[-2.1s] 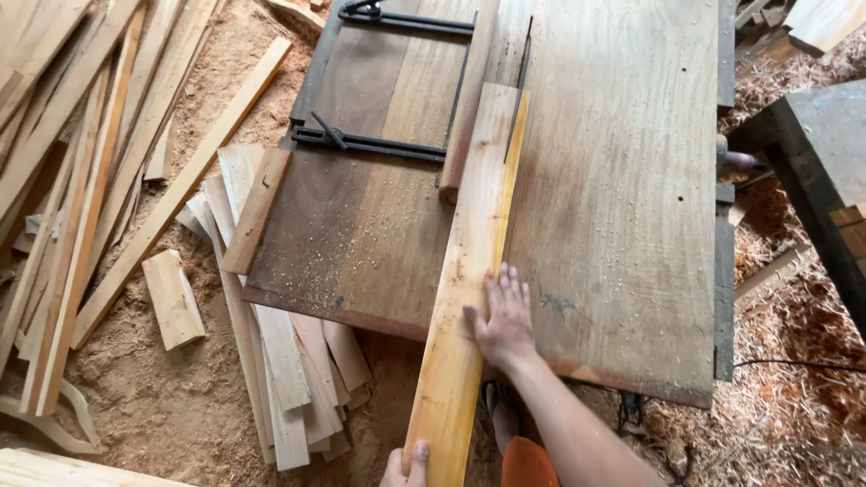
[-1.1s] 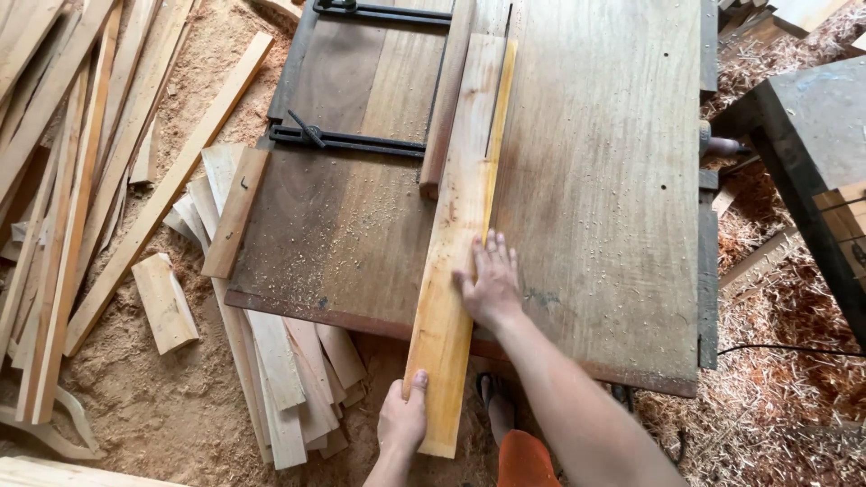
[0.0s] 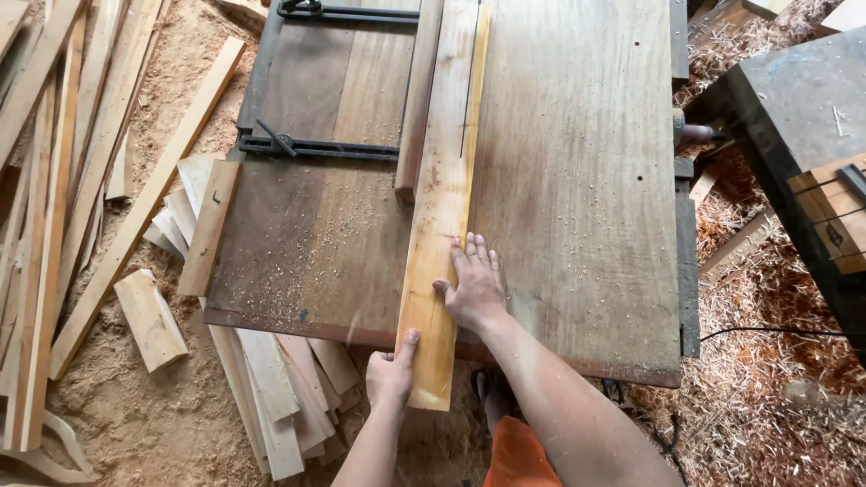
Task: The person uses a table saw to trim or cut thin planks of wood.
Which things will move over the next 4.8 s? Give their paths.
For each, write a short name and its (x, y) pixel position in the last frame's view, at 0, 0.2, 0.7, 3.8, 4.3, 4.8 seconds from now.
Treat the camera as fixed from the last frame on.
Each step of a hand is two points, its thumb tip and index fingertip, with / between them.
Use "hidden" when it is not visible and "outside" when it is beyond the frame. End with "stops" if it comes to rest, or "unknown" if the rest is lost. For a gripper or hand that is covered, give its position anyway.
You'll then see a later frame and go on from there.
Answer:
pale wooden plank with knots: (444, 187) (444, 184) (441, 205) (406, 388) (412, 373) (421, 338)
left hand: (415, 332)/(398, 361) (416, 329)/(399, 360) (409, 349)/(395, 381) unknown
right hand: (437, 281)/(459, 238) (437, 277)/(460, 236) (432, 297)/(455, 253) (426, 352)/(448, 311) (431, 336)/(451, 297) (436, 299)/(454, 261)

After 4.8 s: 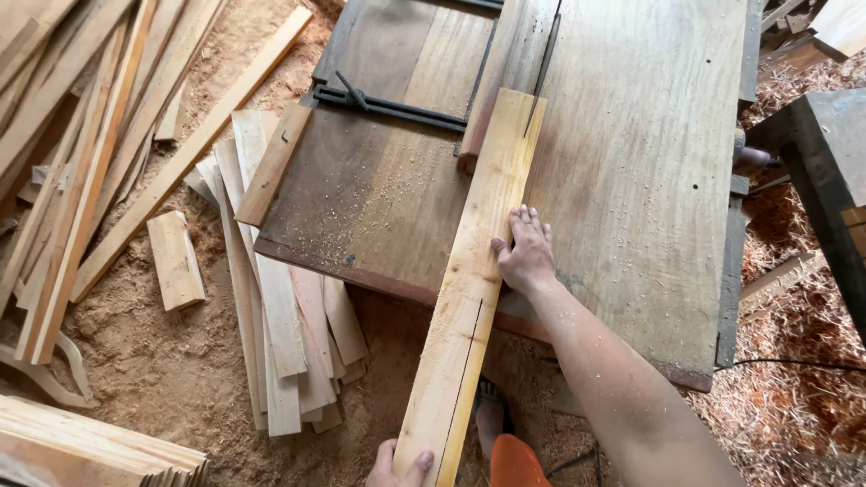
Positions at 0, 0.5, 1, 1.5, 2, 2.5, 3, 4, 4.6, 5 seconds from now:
pale wooden plank with knots: (471, 276) (480, 262) (493, 229) (498, 213) (503, 180) (504, 170) (513, 156) (510, 141) (508, 135) (510, 129)
thin yellowish wood strip: hidden hidden hidden hidden hidden hidden hidden hidden (536, 144) (575, 149)
left hand: (425, 450)/(406, 445) (429, 425)/(412, 428) (455, 362)/(434, 370) (459, 344)/(435, 352) (468, 308)/(439, 320) (469, 295)/(424, 296) (482, 279)/(457, 249) (485, 254)/(468, 230) stops
right hand: (496, 237)/(517, 206) (477, 297)/(503, 264) (496, 245)/(519, 213) (485, 273)/(513, 242) (490, 242)/(515, 211) (478, 272)/(505, 239) (486, 254)/(511, 220) (490, 230)/(514, 198) (509, 221)/(537, 196) (566, 238)/(583, 224)

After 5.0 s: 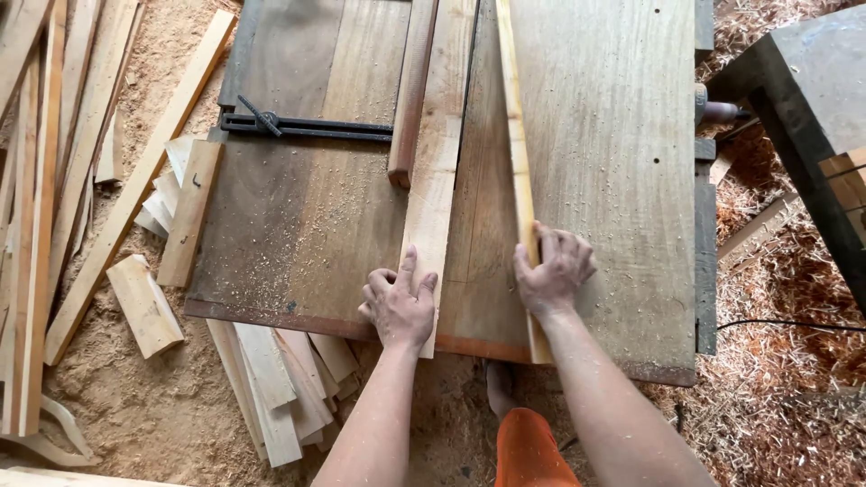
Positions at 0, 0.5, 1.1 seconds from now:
pale wooden plank with knots: (438, 138) (446, 112) (449, 123)
thin yellowish wood strip: (518, 146) (558, 147) (562, 148)
left hand: (434, 278)/(412, 250) (438, 234)/(414, 209) (452, 261)/(419, 221)
right hand: (522, 248)/(540, 228) (549, 247)/(571, 227) (550, 248)/(572, 227)

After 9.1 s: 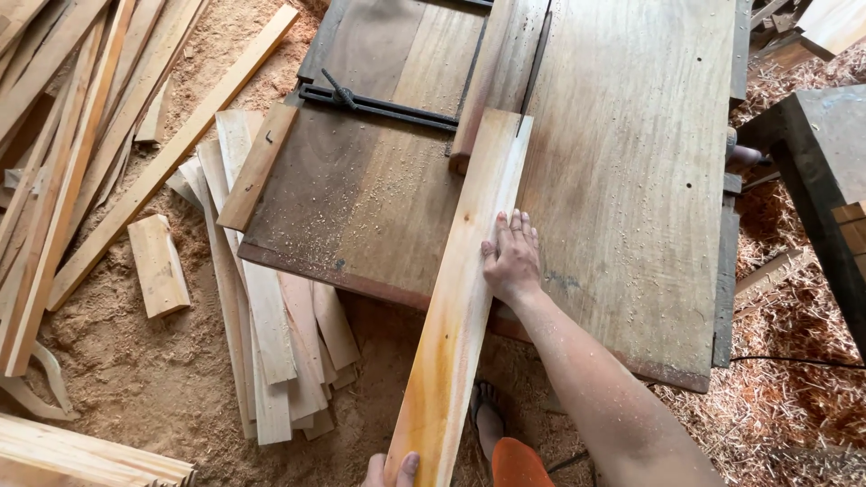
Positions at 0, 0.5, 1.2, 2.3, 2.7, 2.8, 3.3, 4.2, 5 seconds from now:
wooden plank with orange streak: (461, 298) (464, 285) (477, 237) (488, 211) (494, 177) (494, 176) (503, 154) (514, 130) (527, 89)
left hand: (410, 446)/(398, 457) (417, 429)/(402, 451) (438, 348)/(424, 373) (438, 344)/(424, 365) (443, 321)/(429, 345) (444, 320)/(429, 344) (454, 306)/(423, 279) (470, 265)/(467, 236) (482, 215)/(479, 189)
right hand: (487, 242)/(506, 212) (476, 283)/(499, 256) (486, 235)/(507, 204) (479, 255)/(504, 223) (475, 260)/(503, 231) (471, 278)/(500, 246) (477, 255)/(505, 224) (486, 258)/(505, 229) (477, 272)/(508, 216)

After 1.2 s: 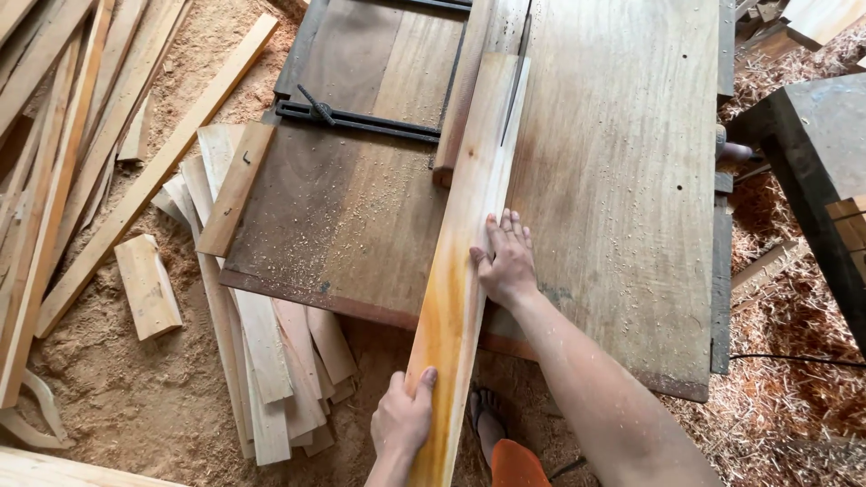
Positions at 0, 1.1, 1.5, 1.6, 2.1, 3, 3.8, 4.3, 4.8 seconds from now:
wooden plank with orange streak: (464, 250) (474, 223) (478, 189) (479, 187) (487, 164) (497, 139) (508, 96) (512, 85) (520, 69)
left hand: (429, 369)/(416, 393) (428, 363)/(416, 384) (433, 339)/(421, 363) (434, 337)/(421, 361) (443, 323)/(410, 297) (458, 280)/(454, 249) (469, 227)/(465, 200) (476, 208)/(467, 185) (459, 240)/(462, 193)
right hand: (473, 248)/(494, 214) (467, 268)/(492, 235) (462, 276)/(491, 244) (459, 293)/(488, 259) (465, 269)/(492, 235) (474, 272)/(492, 241) (466, 287)/(495, 227) (484, 272)/(494, 230) (490, 241)/(501, 202)

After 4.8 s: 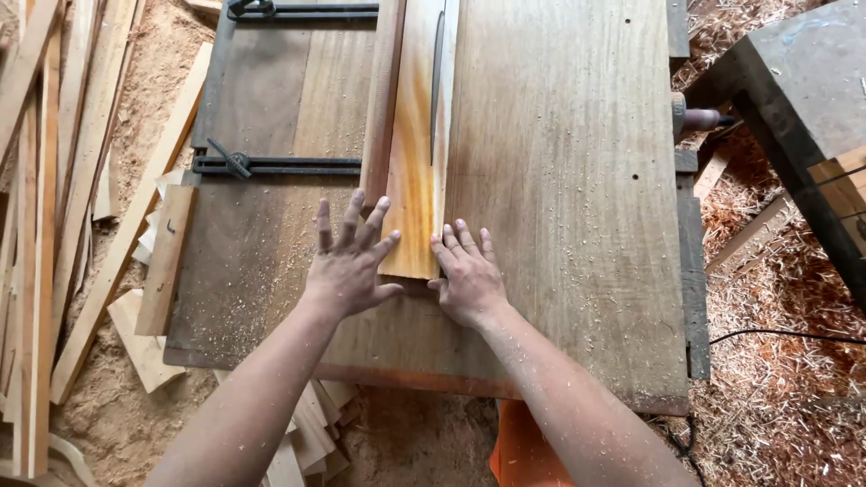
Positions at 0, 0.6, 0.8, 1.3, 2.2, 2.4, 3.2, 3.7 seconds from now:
wooden plank with orange streak: (421, 81) (420, 60) (422, 54) (431, 21) (439, 15) (442, 13) outside outside
left hand: (397, 288)/(392, 233) (383, 233)/(395, 197) (389, 232)/(397, 192) (399, 223)/(405, 182) (409, 209)/(410, 165) (411, 204)/(413, 160) (400, 132)/(401, 90) outside
right hand: (433, 280)/(437, 234) (434, 256)/(440, 228) (438, 244)/(440, 225) (448, 224)/(449, 211) (457, 206)/(457, 192) (458, 200)/(458, 187) (525, 95)/(526, 87) (550, 33)/(570, 25)

